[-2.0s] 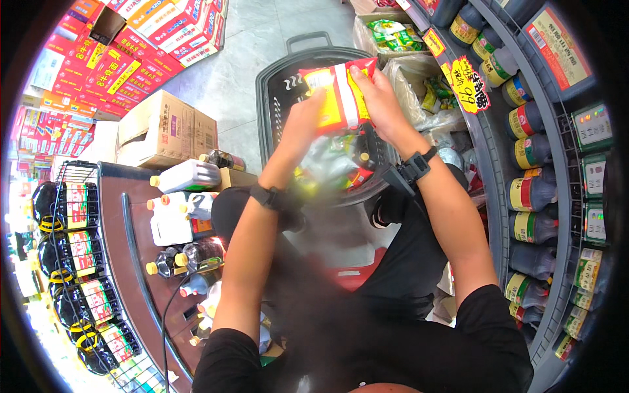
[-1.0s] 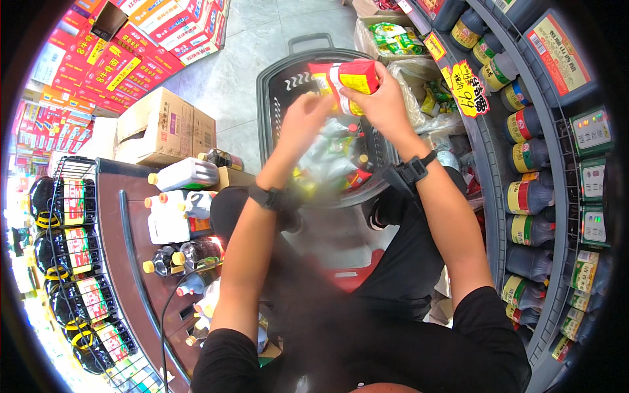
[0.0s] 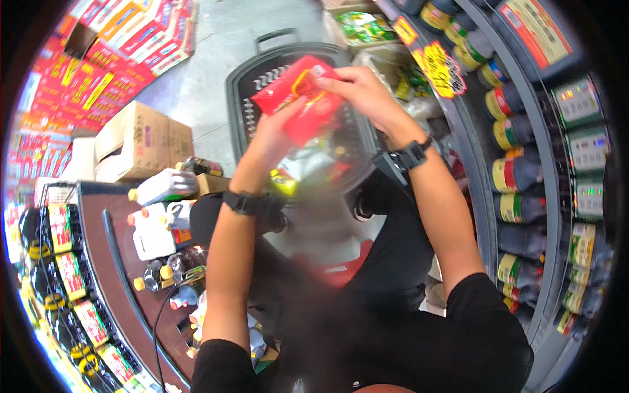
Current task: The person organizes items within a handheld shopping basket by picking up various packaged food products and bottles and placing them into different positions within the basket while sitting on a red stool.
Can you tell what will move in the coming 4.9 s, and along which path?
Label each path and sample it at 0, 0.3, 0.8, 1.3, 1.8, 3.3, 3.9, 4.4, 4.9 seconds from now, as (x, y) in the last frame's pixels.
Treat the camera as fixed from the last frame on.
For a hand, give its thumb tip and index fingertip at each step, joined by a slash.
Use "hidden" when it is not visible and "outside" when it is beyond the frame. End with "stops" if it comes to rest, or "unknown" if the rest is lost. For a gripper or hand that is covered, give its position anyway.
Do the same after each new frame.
red and yellow pouch: (300, 98) (340, 88) (425, 142) stops
green and white vinegar pouch: (310, 159) (310, 159) (310, 159) (294, 148) (278, 137) (323, 101) (282, 85) (300, 82) (296, 92)
left hand: (301, 95)/(314, 86) (304, 102)/(305, 95) (304, 120)/(301, 112) (283, 148)/(282, 142) (280, 134)/(262, 107) (290, 93)/(309, 90) (280, 92)/(268, 80) (286, 94)/(287, 81) (292, 100)/(289, 84)
right hand: (319, 78)/(314, 85) (351, 74)/(356, 71) (417, 102)/(415, 96) (286, 147)/(296, 138) (293, 112)/(292, 110) (331, 85)/(328, 85) (312, 84)/(308, 67) (328, 69)/(333, 40) (317, 82)/(321, 44)

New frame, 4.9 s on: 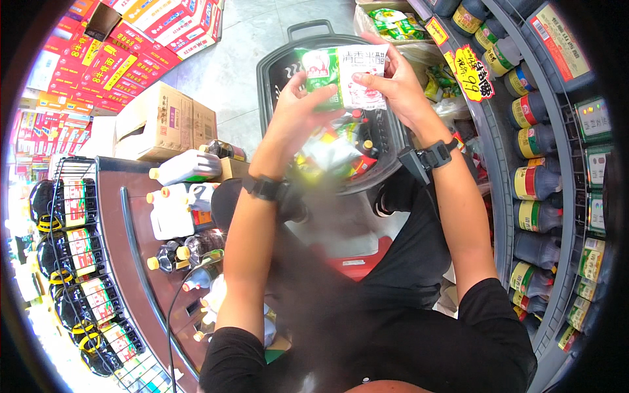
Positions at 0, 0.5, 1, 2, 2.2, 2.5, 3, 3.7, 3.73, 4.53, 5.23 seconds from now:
green and white vinegar pouch: (342, 78) (333, 73) (336, 74) (328, 78) (330, 78) (338, 80) (447, 107) (454, 118) (456, 119) hidden hidden
left hand: (331, 87)/(328, 72) (322, 78)/(322, 71) (324, 78)/(324, 73) (318, 80)/(311, 65) (318, 79)/(313, 66) (323, 82)/(322, 71) (340, 113)/(338, 103) (341, 128)/(340, 119) (341, 128)/(341, 119) (307, 130)/(299, 125) (292, 100)/(280, 84)
right hand: (357, 72)/(361, 36) (363, 68)/(359, 44) (363, 68)/(358, 50) (355, 79)/(352, 48) (355, 84)/(349, 46) (359, 76)/(354, 58) (449, 94)/(444, 85) (461, 107)/(458, 102) (462, 108)/(459, 103) (310, 154)/(318, 146) (313, 100)/(313, 108)

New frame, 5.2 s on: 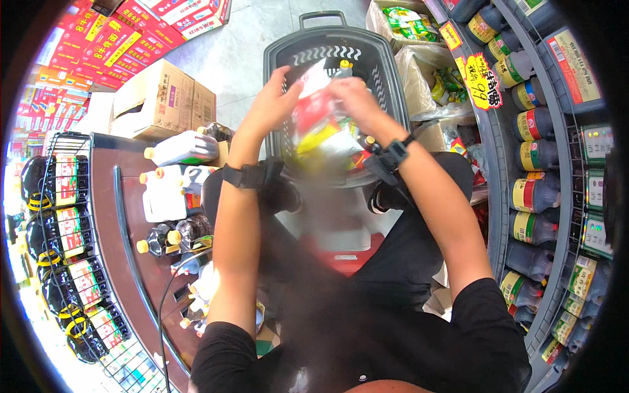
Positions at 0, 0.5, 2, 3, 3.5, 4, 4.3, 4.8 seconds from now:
red and white soy sauce pouch: (314, 103) (335, 66) (316, 68) (354, 67) (473, 138) hidden hidden hidden
left hand: (303, 85)/(292, 68) (318, 59)/(316, 49) (297, 65)/(297, 55) (334, 69)/(336, 63) (323, 292)/(330, 280) (306, 315)/(310, 299) (304, 315)/(265, 286) (307, 317)/(271, 281)
right hand: (325, 87)/(323, 96) (369, 45)/(352, 43) (331, 70)/(329, 61) (375, 55)/(366, 47) (485, 132)/(483, 122) (544, 273)/(545, 254) unknown

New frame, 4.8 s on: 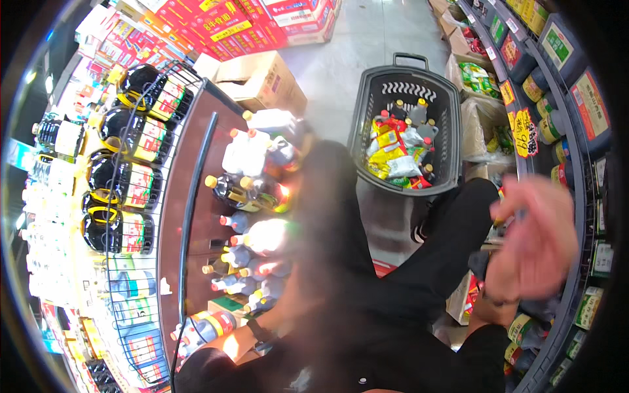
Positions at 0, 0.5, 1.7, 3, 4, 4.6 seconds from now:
yellow rice vinegar pouch: (385, 159) (385, 159) (369, 163) (402, 104) (400, 115) (396, 114)
left hand: (325, 299)/(306, 257) (355, 343)/(372, 341) (405, 227)/(405, 219) (400, 103)/(397, 99) (388, 95)/(393, 105) (394, 101)/(394, 105)
right hand: (514, 214)/(520, 177) (420, 130)/(418, 127) (379, 163)/(380, 161) (419, 92)/(408, 94) (417, 93)/(414, 100) (413, 96)/(410, 97)

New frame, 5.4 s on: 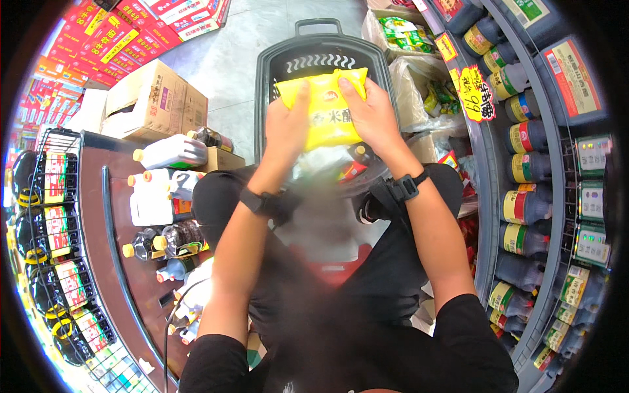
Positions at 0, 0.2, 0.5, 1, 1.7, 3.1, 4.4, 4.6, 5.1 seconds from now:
yellow rice vinegar pouch: (324, 108) (320, 106) (379, 109) (441, 152) stops
red and white soy sauce pouch: hidden hidden hidden hidden hidden (344, 118) (307, 78) (294, 86) (321, 99)
left hand: (304, 82)/(316, 93) (298, 84)/(309, 94) (305, 91)/(315, 100) (317, 108)/(314, 104) (324, 116)/(316, 117) (319, 102)/(326, 106) (270, 77)/(284, 72) (261, 82)/(287, 71) (304, 87)/(313, 81)
right hand: (343, 79)/(337, 81) (333, 80)/(334, 87) (383, 89)/(389, 81) (439, 119)/(446, 114) (326, 152)/(324, 146) (338, 100)/(336, 85) (467, 362)/(478, 288) (388, 97)/(405, 59) (346, 85)/(339, 86)

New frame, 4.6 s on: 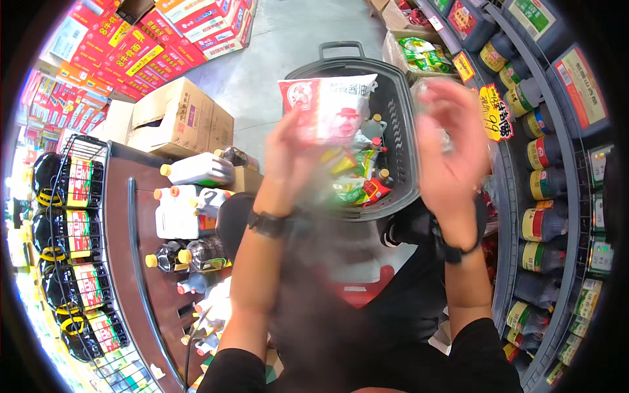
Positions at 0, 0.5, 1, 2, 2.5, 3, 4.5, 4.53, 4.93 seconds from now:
red and white soy sauce pouch: (327, 109) (351, 122) (349, 121) (471, 171) stops
green and cream rice vinegar pouch: (346, 188) (346, 188) (346, 188) (346, 188) (346, 188) (349, 160) (358, 126) stops
left hand: (297, 104)/(321, 95) (338, 111)/(346, 105) (340, 117)/(343, 108) (319, 159)/(345, 154) (332, 155)/(338, 154) (327, 125)/(324, 128) (349, 118)/(355, 123) stops
right hand: (419, 126)/(435, 89) (378, 110)/(370, 110) (375, 118)/(372, 117) (378, 154)/(381, 146) (355, 187)/(356, 180) (351, 151)/(350, 143) (366, 116)/(363, 106) (366, 115)/(363, 106) (376, 107)/(365, 111)

